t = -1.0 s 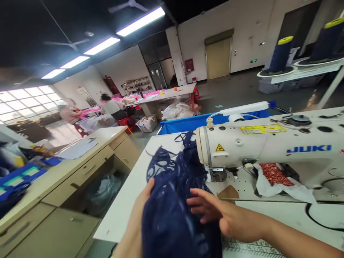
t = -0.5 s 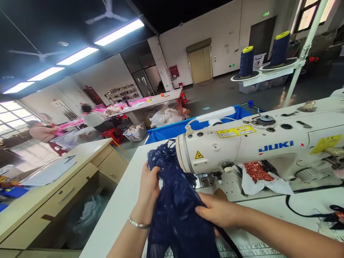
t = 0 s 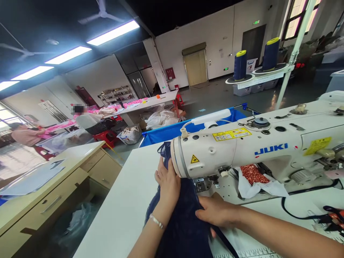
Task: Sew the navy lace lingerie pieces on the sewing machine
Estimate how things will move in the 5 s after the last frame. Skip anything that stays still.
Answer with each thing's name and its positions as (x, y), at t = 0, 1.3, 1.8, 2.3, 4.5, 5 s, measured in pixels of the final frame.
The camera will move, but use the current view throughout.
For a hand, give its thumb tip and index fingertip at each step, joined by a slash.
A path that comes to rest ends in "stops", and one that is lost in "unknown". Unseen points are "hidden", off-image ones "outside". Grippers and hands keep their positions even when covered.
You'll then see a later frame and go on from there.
navy lace lingerie piece: (182, 215) (184, 221) (181, 221) (184, 220) (179, 221) (180, 223)
left hand: (178, 174)/(175, 161) (196, 188)/(197, 193) (181, 186)/(187, 185) (192, 181)/(198, 181) (194, 191)/(201, 187) (194, 190)/(200, 185)
right hand: (198, 218)/(193, 216) (206, 182)/(203, 180) (206, 183)/(200, 185) unknown

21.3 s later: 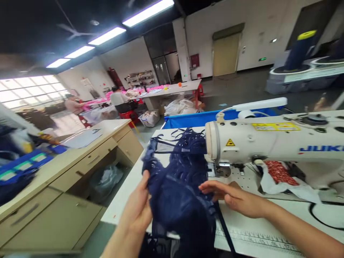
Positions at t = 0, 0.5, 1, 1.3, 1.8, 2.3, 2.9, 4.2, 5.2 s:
navy lace lingerie piece: (177, 204) (195, 190) (199, 189) (192, 188) (191, 189) (190, 186) (189, 191) (190, 193) (190, 194)
left hand: (153, 176)/(163, 171) (182, 144)/(178, 139) unknown
right hand: (222, 197)/(204, 189) (221, 205)/(216, 206) (220, 196)/(214, 197) (218, 200)/(221, 200) (224, 173)/(222, 172) unknown

